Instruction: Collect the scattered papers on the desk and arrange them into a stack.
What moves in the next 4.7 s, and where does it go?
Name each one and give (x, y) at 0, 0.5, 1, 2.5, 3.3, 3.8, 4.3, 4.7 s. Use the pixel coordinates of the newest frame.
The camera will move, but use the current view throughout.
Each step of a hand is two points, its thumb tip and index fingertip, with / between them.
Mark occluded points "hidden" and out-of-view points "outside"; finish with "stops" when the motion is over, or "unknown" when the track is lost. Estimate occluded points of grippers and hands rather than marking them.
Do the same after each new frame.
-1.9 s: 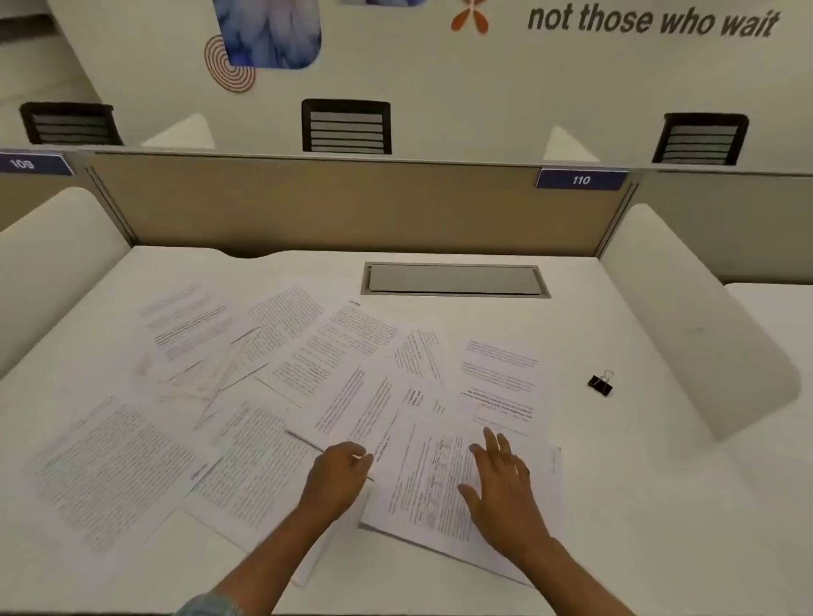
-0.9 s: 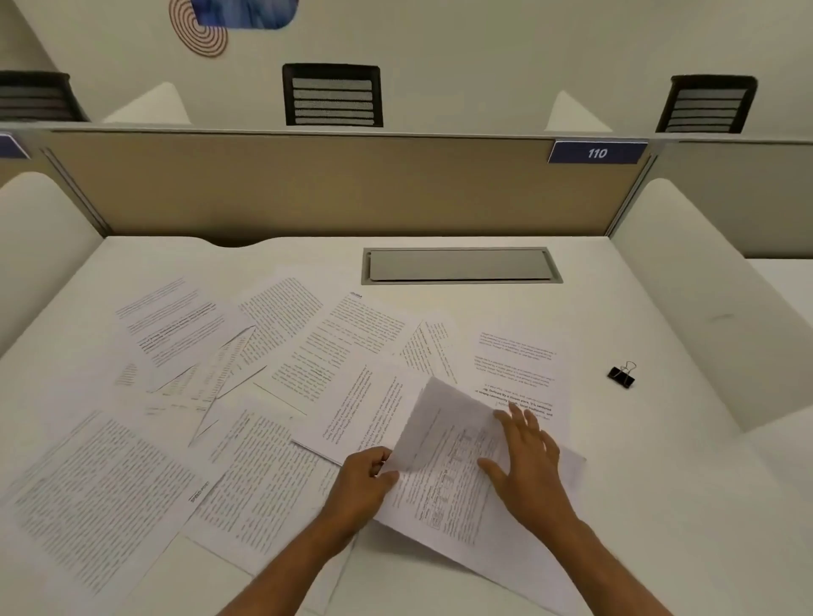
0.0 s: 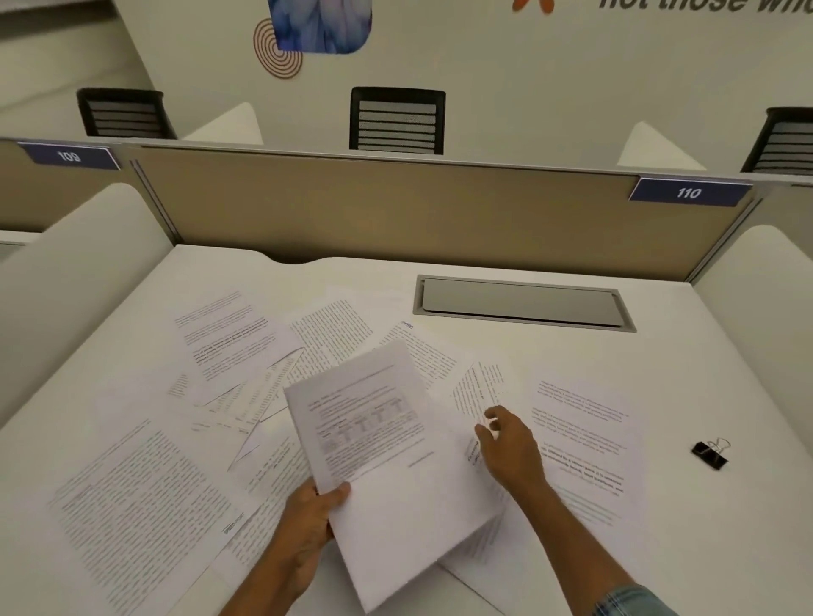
stack of printed papers: (387, 470) (323, 453) (352, 477) (304, 458) (429, 492) (456, 469) stops
sheet with bold paragraph: (483, 540) (452, 489) (472, 486) (468, 510) (567, 480) hidden hidden hidden
sheet with bold paragraph: (581, 451) (581, 451) (581, 451) (581, 451) (581, 451) (581, 451) (588, 466) (575, 472)
left hand: (350, 488)/(347, 467) (297, 478)/(297, 454) (317, 499)/(319, 477) (278, 494)/(278, 466) (374, 499)/(375, 469) (419, 483)/(417, 451) (419, 482)/(416, 452) (407, 479)/(402, 449)
right hand: (477, 425)/(484, 415) (461, 468)/(492, 422) (501, 450)/(497, 455) (501, 482)/(515, 469) (530, 511)/(522, 501) (602, 521)/(650, 509) (612, 539)/(664, 509) (614, 544)/(622, 531)

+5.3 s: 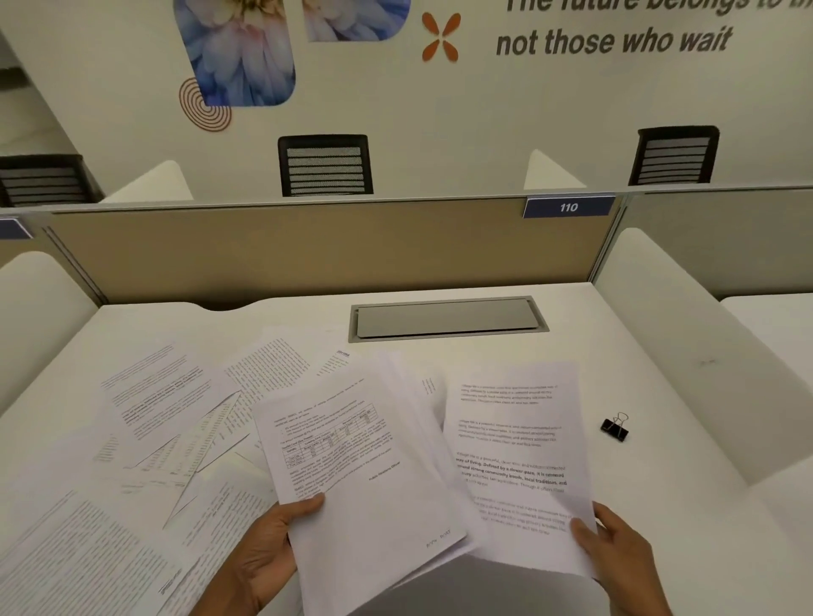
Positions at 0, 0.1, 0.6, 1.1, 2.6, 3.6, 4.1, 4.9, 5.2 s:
stack of printed papers: (362, 483) (367, 484) (346, 505) (320, 510) (266, 466) (354, 491) (350, 498) (342, 510) (302, 520)
sheet with bold paragraph: (514, 464) (503, 466) (419, 456) hidden hidden hidden hidden hidden hidden
printed text sheet: (432, 387) (432, 387) (432, 387) (432, 387) (410, 425) (461, 462) hidden hidden hidden
left hand: (326, 507)/(327, 478) (330, 509)/(330, 480) (298, 527)/(295, 493) (277, 528)/(279, 499) (237, 497)/(231, 474) (331, 542)/(326, 510) unknown
right hand: (572, 527)/(570, 506) (553, 530)/(549, 507) (438, 521)/(433, 498) (380, 474)/(382, 474) (438, 445)/(455, 441) (466, 561)/(469, 540) unknown

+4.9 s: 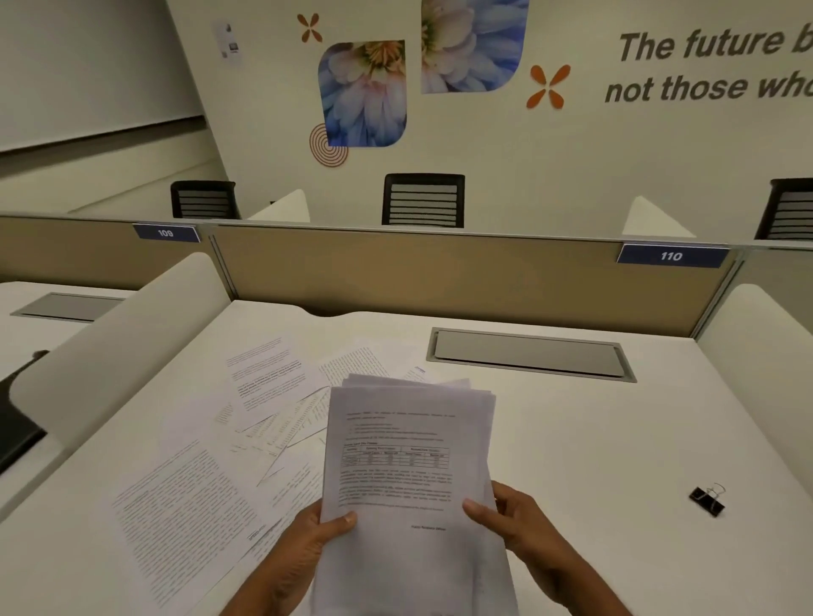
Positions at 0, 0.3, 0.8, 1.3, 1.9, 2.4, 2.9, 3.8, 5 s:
stack of printed papers: (409, 502) (374, 501) (317, 486) (295, 454) (291, 449) (282, 461) (264, 479) (292, 510) (228, 516)
text sheet with blue logo: (414, 375) (414, 375) (414, 375) (414, 375) (398, 415) (399, 416) (418, 412) (254, 463) (199, 493)
text sheet with blue logo: (295, 502) (295, 502) (295, 502) (295, 502) (295, 502) (295, 502) (295, 502) (295, 502) (302, 548)
left hand: (357, 519)/(361, 498) (335, 506)/(317, 472) (287, 502)/(286, 478) (271, 467)/(276, 446) (275, 464)/(271, 444) (266, 476)/(261, 462) (247, 503)/(243, 486) (271, 496)/(278, 489) (188, 515)/(197, 496)
right hand: (462, 500)/(455, 491) (418, 514)/(420, 498) (344, 488)/(346, 484) (392, 440)/(409, 439) (438, 415)/(467, 389) (463, 411)/(465, 410) (430, 479)/(448, 458) (262, 555)/(276, 541) (382, 584)/(391, 583)

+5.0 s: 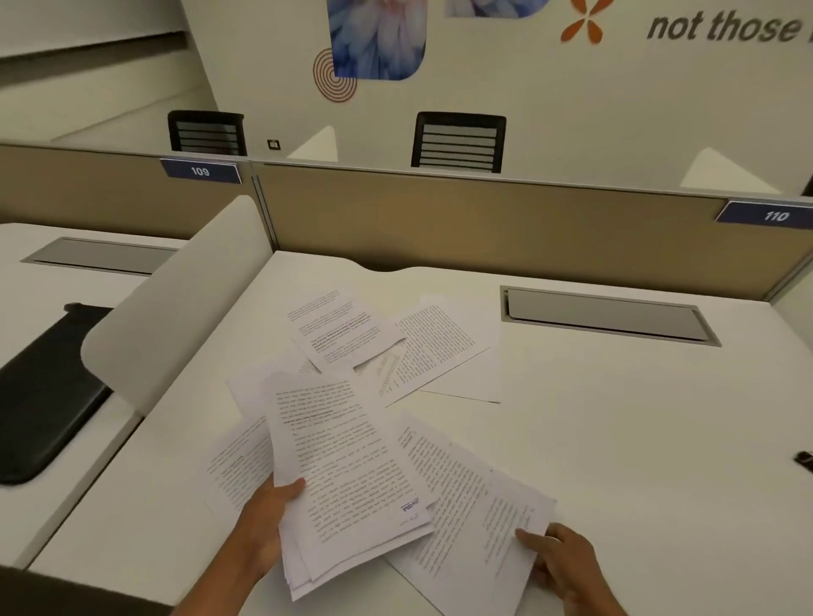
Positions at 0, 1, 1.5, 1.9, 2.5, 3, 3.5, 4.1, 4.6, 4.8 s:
stack of printed papers: (346, 483) (362, 445) (414, 456) (413, 468) (377, 460) (224, 447) (181, 446) (207, 456) (257, 458) (268, 458)
text sheet with blue logo: (346, 467) (364, 434) hidden hidden hidden hidden hidden hidden hidden hidden
text sheet with blue logo: (464, 521) (541, 427) (453, 449) (428, 464) (379, 460) (231, 442) (189, 442) (213, 452) (261, 457) (270, 455)
dense text sheet with logo: (239, 467) (239, 467) (239, 467) (239, 467) (239, 467) (239, 467) (301, 501) (310, 495) (384, 470) (403, 463)
left hand: (308, 484)/(307, 463) (332, 435)/(336, 415) (393, 420)/(394, 414) (380, 442)/(387, 430) (334, 445)/(337, 433) (194, 459)/(198, 440) (151, 465)/(153, 442) (172, 471)/(176, 449) (214, 470)/(224, 451) (225, 466)/(235, 448)
right hand: (518, 548)/(525, 546) (616, 364)/(603, 368) (475, 363)/(475, 370) (437, 376)/(440, 369) (415, 432)/(413, 431) (345, 462)/(371, 430) (323, 492)/(352, 456) (342, 493)/(359, 462) (428, 461)/(430, 446) (456, 446)/(453, 440)

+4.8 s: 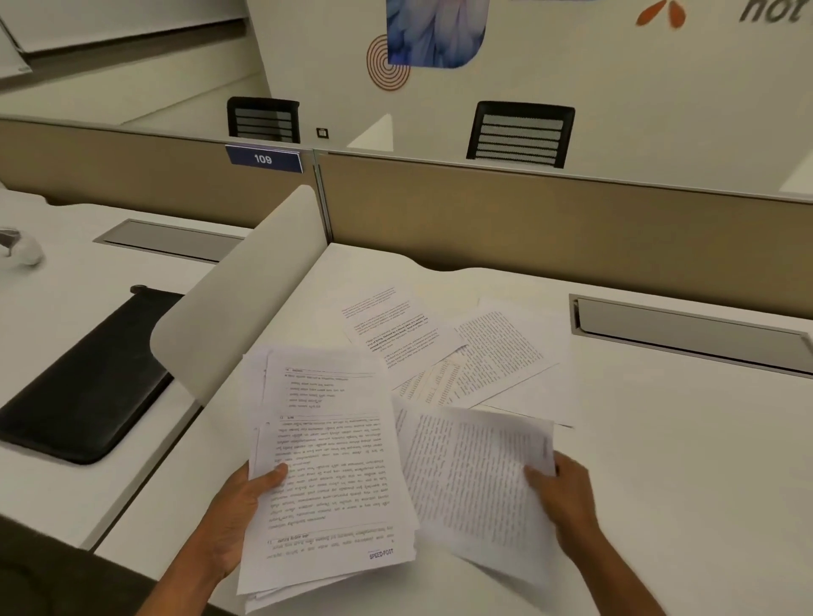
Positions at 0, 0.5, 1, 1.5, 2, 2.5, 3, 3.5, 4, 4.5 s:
stack of printed papers: (328, 467) (361, 466) (478, 488) (495, 495) (452, 480) (384, 442) (331, 401) (326, 388) (343, 394) (413, 400)
text sheet with blue logo: (330, 464) (361, 466) hidden hidden hidden hidden hidden hidden hidden hidden
dense text sheet with logo: (473, 489) (597, 428) (551, 491) (544, 505) (471, 487) (375, 431) (325, 383) (322, 369) (340, 374) hidden
sheet with bold paragraph: (396, 330) (396, 330) (396, 330) (396, 330) (396, 330) (396, 330) (396, 330) (396, 330) (468, 297) (433, 377)
left hand: (286, 472)/(294, 453) (327, 460)/(333, 446) (445, 460)/(450, 451) (461, 488)/(461, 474) (419, 478)/(420, 462) (365, 450)/(355, 437) (302, 415)/(297, 407) (300, 402)/(294, 396) (317, 400)/(317, 393) (380, 392)/(384, 386)
right hand: (529, 475)/(525, 467) (656, 392)/(644, 388) (539, 400)/(544, 409) (512, 406)/(517, 408) (500, 414)/(542, 390) (415, 416)/(412, 425) (436, 346)/(466, 331) (428, 347)/(450, 336) (520, 333)/(524, 335) (503, 411)/(497, 409)

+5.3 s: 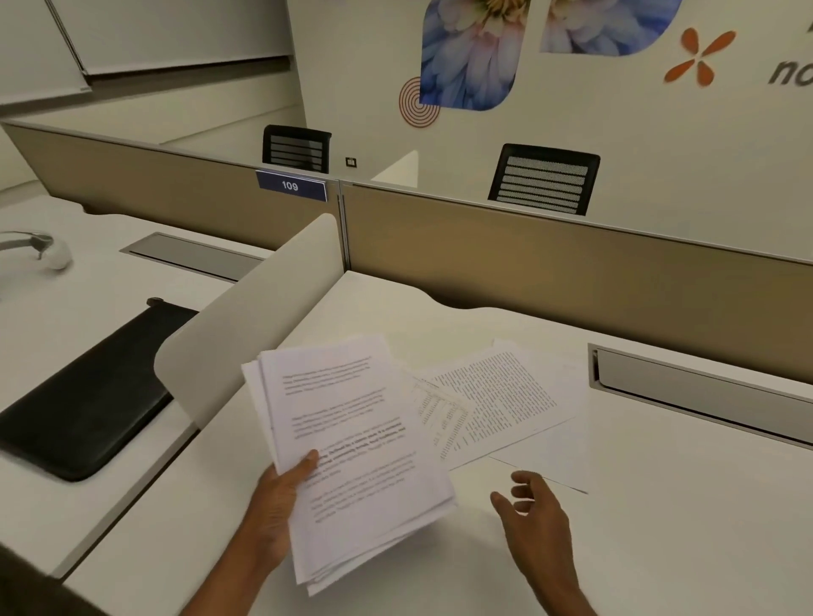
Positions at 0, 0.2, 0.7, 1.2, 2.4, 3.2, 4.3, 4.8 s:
stack of printed papers: (353, 457) (314, 454) (317, 464) (322, 458) (434, 439) (430, 435) (428, 443) (428, 442)
sheet with bold paragraph: (358, 451) (317, 452) (320, 464) (325, 456) (436, 436) (433, 434) (431, 441) (431, 441)
faint printed form sheet: (434, 417) (434, 417) (412, 429) (405, 427) (508, 441) hidden hidden hidden
densely printed text sheet: (493, 400) (493, 400) (493, 400) (493, 400) (493, 400) (493, 400) (515, 381) (515, 384)
left hand: (322, 457)/(326, 443) (280, 460)/(287, 445) (281, 469)/(285, 461) (288, 467)/(291, 463) (393, 446)/(388, 436) (397, 438)/(392, 424) (392, 446)/(384, 436) (391, 442)/(382, 431)
right hand: (495, 497)/(509, 482) (467, 481)/(492, 459) (424, 432)/(471, 397) (430, 422)/(477, 403) (480, 454)/(476, 452) (528, 417)/(562, 405) (526, 413)/(567, 391) (523, 416)/(555, 398)

